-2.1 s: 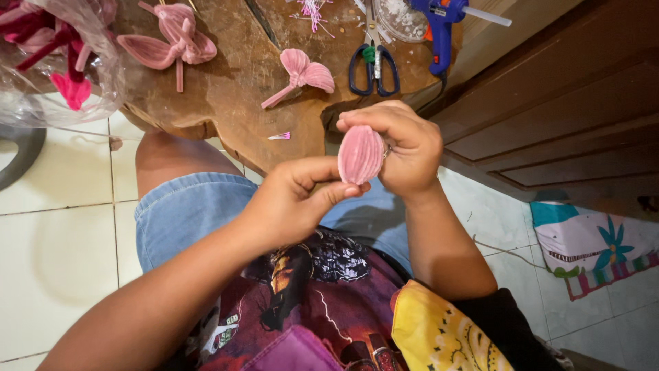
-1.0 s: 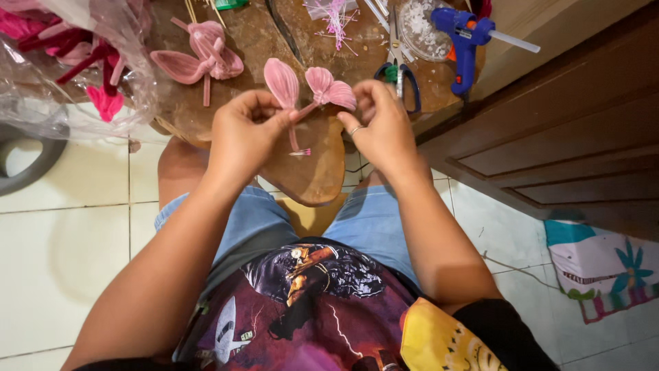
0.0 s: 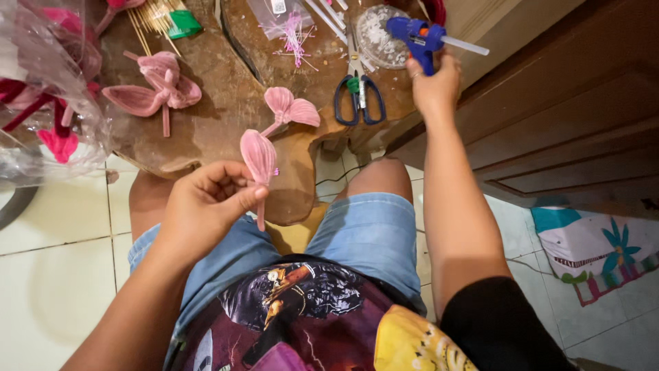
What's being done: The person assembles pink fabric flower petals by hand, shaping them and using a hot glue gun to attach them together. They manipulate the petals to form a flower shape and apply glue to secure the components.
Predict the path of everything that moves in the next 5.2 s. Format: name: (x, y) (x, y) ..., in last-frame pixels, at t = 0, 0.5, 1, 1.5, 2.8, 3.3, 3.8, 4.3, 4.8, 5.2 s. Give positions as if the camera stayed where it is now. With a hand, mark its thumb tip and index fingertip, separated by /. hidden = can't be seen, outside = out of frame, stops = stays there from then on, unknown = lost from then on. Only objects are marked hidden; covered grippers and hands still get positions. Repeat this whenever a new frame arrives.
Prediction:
single pink fabric petal: (258, 161) (269, 137) (284, 107) (294, 119) (282, 117) (280, 116) (273, 112) (273, 113) (266, 115) (262, 115)
blue hot glue gun: (420, 40) (476, 47) (429, 167) (413, 177) (411, 187) (408, 187) (413, 188) (414, 188) (414, 194) (414, 193)
left hand: (265, 198)/(258, 185) (281, 188)/(273, 172) (294, 151)/(299, 141) (301, 163)/(311, 156) (291, 165)/(302, 156) (289, 163)/(300, 154) (286, 163)/(298, 152) (287, 163)/(298, 155) (284, 168)/(296, 152) (278, 169)/(291, 155)
right hand: (412, 65)/(434, 55) (473, 67)/(474, 66) (409, 196)/(440, 157) (399, 204)/(420, 163) (396, 201)/(404, 184) (398, 201)/(406, 182) (399, 204)/(415, 163) (398, 203)/(412, 171) (400, 205)/(414, 171) (400, 208)/(420, 169)

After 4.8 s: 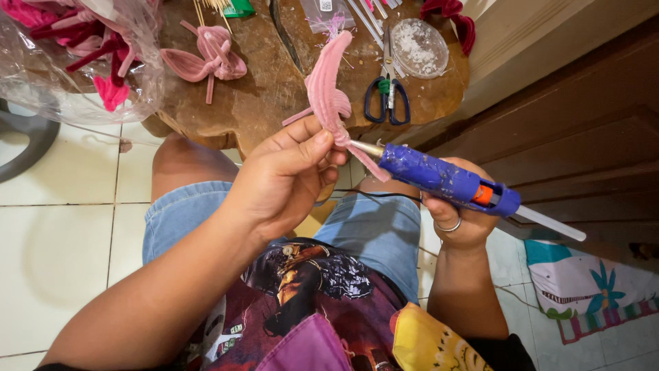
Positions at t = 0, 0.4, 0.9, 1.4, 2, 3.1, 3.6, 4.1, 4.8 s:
single pink fabric petal: (323, 91) (321, 90) (324, 95) (340, 113) (316, 120) (241, 95) (333, 92) (349, 96) (339, 105)
pink two-petal flower piece: (341, 103) (341, 103) (341, 103) (341, 103) (341, 103) (318, 90) (409, 93) (421, 101) (421, 122)
blue hot glue gun: (446, 180) (445, 181) (446, 178) (447, 172) (469, 62) (447, 55) stops
left hand: (331, 141)/(341, 130) (327, 141)/(338, 132) (328, 147)/(334, 144) (336, 157)/(342, 158) (305, 165)/(314, 170) (234, 139)/(251, 128) (327, 154)/(319, 149) (350, 152)/(345, 146) (355, 162)/(343, 158)
right hand: (424, 195)/(440, 167) (423, 199)/(446, 167) (431, 205)/(436, 169) (431, 199)/(442, 161) (456, 75)/(463, 76) (327, 100)/(327, 109) (402, 127)/(404, 130) (395, 144)/(399, 132) (387, 157)/(413, 135)

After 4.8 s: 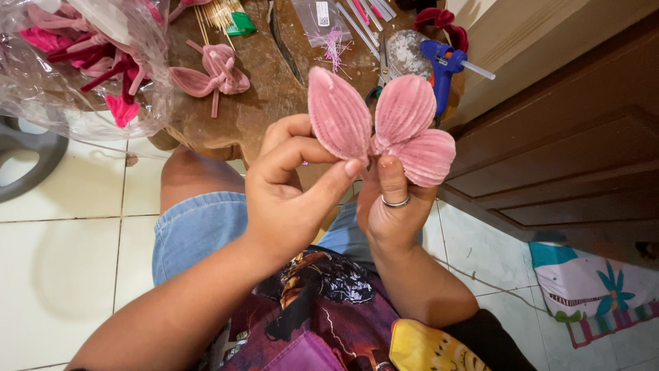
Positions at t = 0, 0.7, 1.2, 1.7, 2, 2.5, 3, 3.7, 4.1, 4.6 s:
single pink fabric petal: (340, 116) (346, 122) (346, 119) (346, 119) (352, 130) (353, 125) (351, 118) (348, 119) (347, 117) (346, 123)
pink two-petal flower piece: (413, 132) (412, 135) (414, 136) (414, 137) (428, 133) (426, 137) (420, 145) (417, 146) (413, 147) (423, 153)
left hand: (356, 170)/(344, 166) (361, 175)/(351, 171) (357, 174)/(346, 168) (356, 176)/(347, 169) (354, 185)/(347, 176) (360, 182)/(349, 176) (362, 176)/(352, 173) (360, 177)/(357, 163) (359, 175)/(356, 165) (364, 181)/(361, 175)
right hand: (387, 164)/(411, 142) (391, 168)/(421, 141) (390, 169)/(422, 139) (389, 168)/(423, 140) (397, 177)/(423, 149) (399, 176)/(441, 143) (391, 178)/(423, 152) (385, 178)/(423, 153) (382, 178)/(418, 150) (385, 181)/(416, 154)

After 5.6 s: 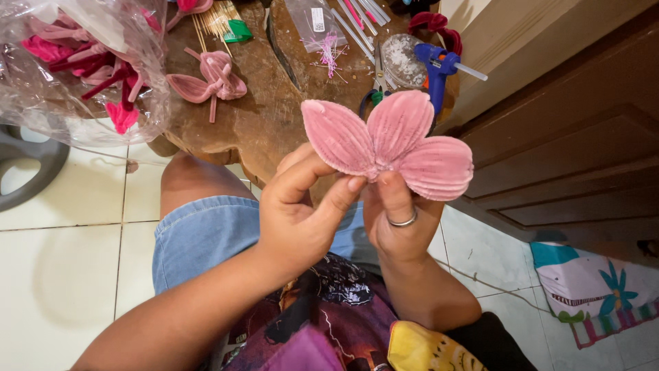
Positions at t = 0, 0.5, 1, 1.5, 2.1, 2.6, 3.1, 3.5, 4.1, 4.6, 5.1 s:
single pink fabric petal: (339, 138) (332, 138) (336, 138) (331, 138) (335, 135) (330, 136) (331, 135) (328, 139) (333, 114) (361, 100) (338, 126)
pink two-petal flower piece: (415, 147) (407, 143) (413, 152) (407, 147) (412, 143) (404, 136) (403, 130) (399, 131) (400, 144) (417, 133) (412, 140)
left hand: (361, 184)/(360, 177) (359, 185)/(354, 174) (357, 188)/(355, 179) (354, 186)/(357, 173) (360, 191)/(354, 166) (358, 179)/(354, 167) (362, 179)/(359, 170) (362, 181)/(356, 181) (351, 170)/(352, 151) (339, 178)/(344, 141) (361, 178)/(357, 168)
right hand: (386, 179)/(419, 142) (379, 176)/(396, 142) (380, 184)/(383, 149) (379, 184)/(375, 138) (384, 181)/(385, 139) (384, 173)/(390, 134) (384, 165)/(398, 132) (379, 167)/(390, 130) (372, 195)/(382, 141) (382, 175)/(393, 126) (379, 176)/(404, 141)

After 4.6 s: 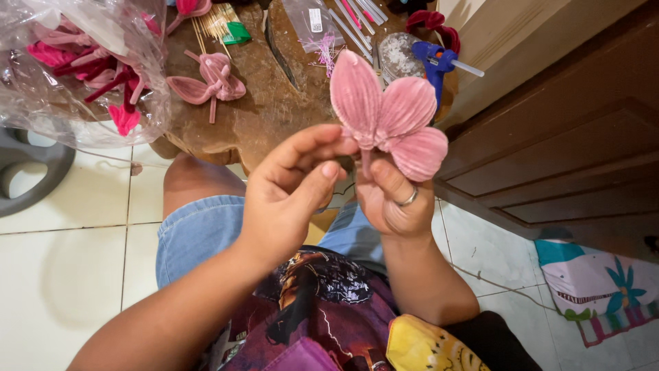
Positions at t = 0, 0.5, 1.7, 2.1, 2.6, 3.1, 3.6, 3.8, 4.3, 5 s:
single pink fabric petal: (355, 98) (333, 123) (349, 126) (443, 89) (562, 140) (502, 145) (367, 199) (359, 227) (351, 204) (342, 162)
pink two-petal flower piece: (411, 129) (406, 136) (423, 121) (431, 73) (503, 99) (466, 91) (431, 143) (432, 163) (423, 152) (415, 148)
left hand: (334, 174)/(339, 138) (356, 174)/(352, 165) (349, 176)/(371, 163) (349, 181)/(356, 134) (415, 203)/(438, 184) (436, 162)/(443, 122) (386, 193)/(394, 168) (378, 223)/(393, 187) (373, 194)/(378, 177) (378, 186)/(379, 152)
right hand: (378, 171)/(387, 123) (375, 172)/(399, 137) (369, 173)/(383, 132) (430, 132)/(425, 103) (522, 177)/(510, 139) (478, 177)/(454, 126) (411, 214)/(412, 142) (413, 233)/(404, 161) (399, 222)/(402, 161) (400, 206)/(397, 146)

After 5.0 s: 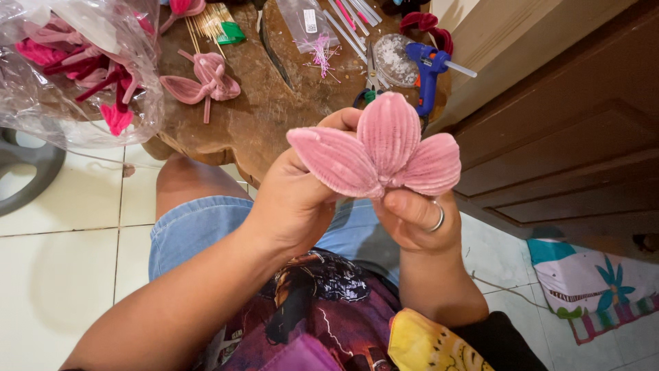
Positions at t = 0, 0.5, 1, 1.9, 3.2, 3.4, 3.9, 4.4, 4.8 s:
single pink fabric petal: (336, 162) (341, 169) (285, 95) (351, 168) (329, 227) (326, 218) (322, 218) (315, 198) (311, 210)
pink two-petal flower piece: (408, 147) (415, 149) (348, 75) (408, 119) (390, 148) (375, 142) (370, 149) (349, 142) (344, 151)
left hand: (371, 185)/(372, 151) (379, 199)/(379, 176) (319, 118)/(318, 95) (385, 184)/(383, 155) (368, 221)/(366, 194) (362, 214)/(366, 187) (359, 219)/(355, 191) (352, 206)/(342, 202) (346, 212)/(337, 179)
right hand: (394, 205)/(390, 145) (396, 228)/(412, 157) (368, 174)/(384, 155) (397, 200)/(490, 208) (380, 230)/(444, 232) (374, 233)/(449, 252) (374, 242)/(433, 265) (377, 220)/(439, 219) (378, 226)/(436, 215)

